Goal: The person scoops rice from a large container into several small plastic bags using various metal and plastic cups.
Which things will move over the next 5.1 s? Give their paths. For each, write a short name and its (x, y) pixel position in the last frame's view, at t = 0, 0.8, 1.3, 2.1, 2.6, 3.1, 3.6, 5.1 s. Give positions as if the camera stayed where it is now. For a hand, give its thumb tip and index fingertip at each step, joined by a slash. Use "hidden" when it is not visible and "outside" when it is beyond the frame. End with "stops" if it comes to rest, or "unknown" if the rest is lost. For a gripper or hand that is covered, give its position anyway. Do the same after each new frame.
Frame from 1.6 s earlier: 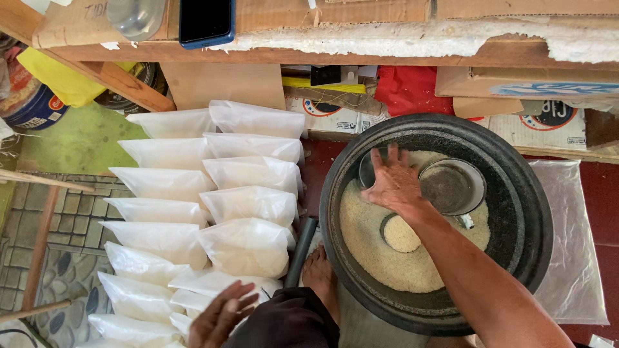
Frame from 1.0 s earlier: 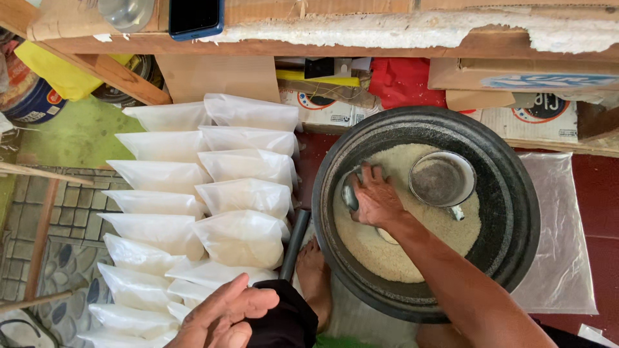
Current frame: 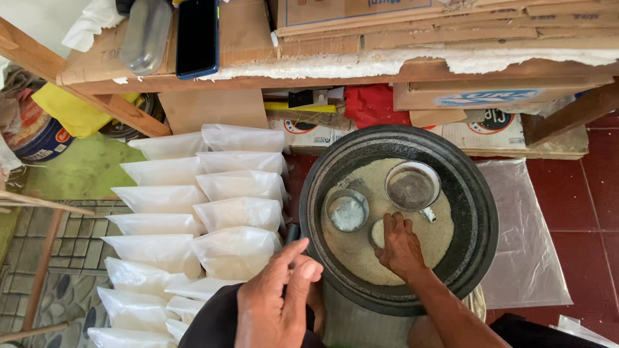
short round metal tin: (347, 210) (347, 210) (347, 210) (345, 211) (368, 230) (371, 241) stops
dark steel measuring cup: (385, 233) (413, 255) (400, 249) (438, 224) (431, 230) (418, 227) (413, 229) (422, 223)
left hand: (306, 265)/(308, 242) (399, 249)/(394, 231) (375, 239)/(388, 239) (356, 236)/(358, 236) (377, 256)/(377, 256) (332, 191)/(337, 174) (303, 187)/(307, 175) (286, 172)/(285, 166)
right hand: (377, 250)/(385, 216) (388, 274)/(401, 225) (418, 255)/(402, 234) (447, 234)/(447, 220) (438, 240)/(454, 226) (421, 237)/(445, 224) stops

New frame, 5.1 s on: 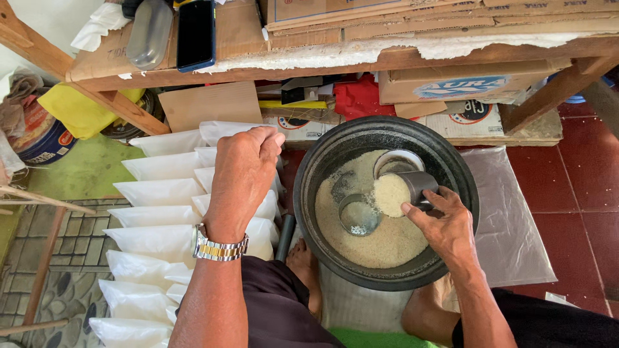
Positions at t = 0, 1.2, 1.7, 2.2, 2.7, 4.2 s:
dark steel measuring cup: (404, 192) (412, 191) (412, 189) (412, 189) (412, 188) (414, 182)

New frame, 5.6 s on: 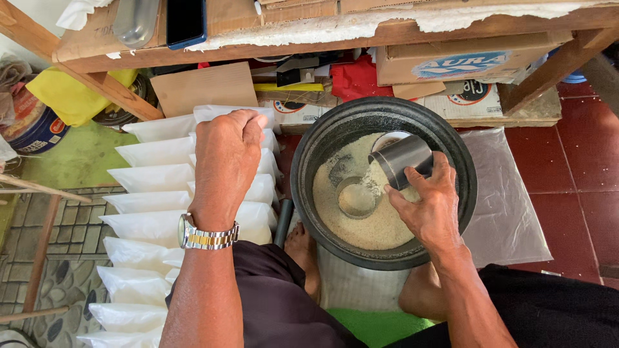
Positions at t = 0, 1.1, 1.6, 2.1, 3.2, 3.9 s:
left hand: (260, 118)/(260, 121) (260, 117)/(262, 120) (263, 118)/(265, 119) (264, 119)/(266, 121) (261, 120)/(263, 121) (275, 124)/(276, 122)

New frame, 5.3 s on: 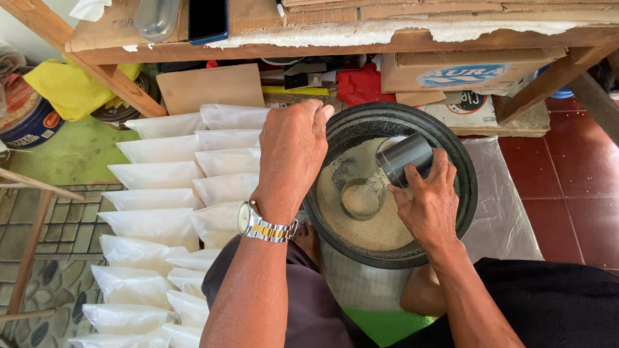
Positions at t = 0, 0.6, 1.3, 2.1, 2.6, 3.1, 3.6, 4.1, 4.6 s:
short round metal tin: (361, 198) (361, 198) (361, 198) (361, 198) (361, 198) (363, 205) (351, 160) stops
dark steel measuring cup: (404, 160) (419, 146) (418, 143) (406, 201) (408, 188) (404, 168) (404, 168) (407, 189) (369, 167)
left hand: (326, 105)/(320, 103) (354, 96)/(347, 94) (350, 91)/(343, 92) (320, 95)/(314, 97) (308, 106)/(301, 102) (302, 112)/(294, 102) (309, 109)/(301, 112) (311, 100)/(293, 142) (310, 95)/(308, 99)
right hand: (391, 190)/(408, 168) (396, 192)/(411, 168) (398, 194)/(408, 173) (409, 209)/(412, 206) (405, 204)/(405, 196) (371, 217)/(368, 220) (354, 174)/(353, 176) (424, 203)/(431, 203) (385, 201)/(378, 195)

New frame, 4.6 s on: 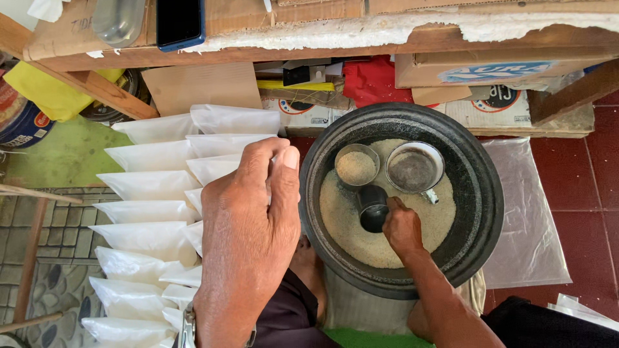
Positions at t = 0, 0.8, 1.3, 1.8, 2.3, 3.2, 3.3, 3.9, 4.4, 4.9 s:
dark steel measuring cup: (373, 208) (365, 218) (376, 209) (366, 209) (359, 207) (360, 206) (360, 206) (359, 207) (374, 226) (376, 221)
green and white enamel mug: (415, 167) (415, 167) (415, 167) (424, 171) (452, 172) (414, 222) (413, 224) (457, 213) (490, 216) (491, 219)
left hand: (289, 159)/(291, 154) (313, 160)/(303, 152) (350, 177)/(331, 182) (358, 218)/(353, 231) (351, 216)/(354, 228) (381, 229)/(369, 234) (395, 231)/(387, 240) (350, 205)/(338, 207) (365, 232)/(364, 227) (363, 216)/(364, 228)
right hand: (394, 217)/(386, 211) (371, 227)/(373, 217) (399, 210)/(399, 212) (425, 184)/(424, 195) (431, 201)/(442, 197) (403, 247)/(406, 252) (406, 249)/(415, 248) (463, 209)/(479, 219) (482, 225)/(498, 236) (473, 226)/(472, 225)

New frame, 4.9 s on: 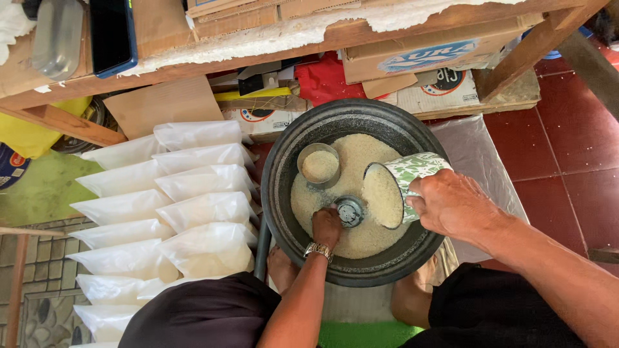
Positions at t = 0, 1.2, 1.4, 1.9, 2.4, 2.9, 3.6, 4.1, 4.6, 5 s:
dark steel measuring cup: (347, 212) (342, 225) stops
green and white enamel mug: (404, 189) (369, 270) (365, 272) outside (309, 344) outside outside hidden outside outside
left hand: (334, 208)/(337, 220) (216, 154)/(234, 150) (235, 161)/(227, 174) (224, 155)/(230, 148) (221, 160)/(226, 147) (225, 146)/(232, 153) (230, 138)/(230, 154) (234, 143)/(232, 160) (236, 145)/(235, 155) (234, 146)/(240, 149)
right hand: (416, 200)/(417, 200) (413, 196)/(432, 192) (417, 200)/(433, 195) (408, 205)/(415, 210) (416, 205)/(414, 205) (422, 213)/(416, 213) (416, 210)/(414, 214) (411, 219)/(409, 220) (409, 211)/(409, 218) (403, 223)/(401, 226)

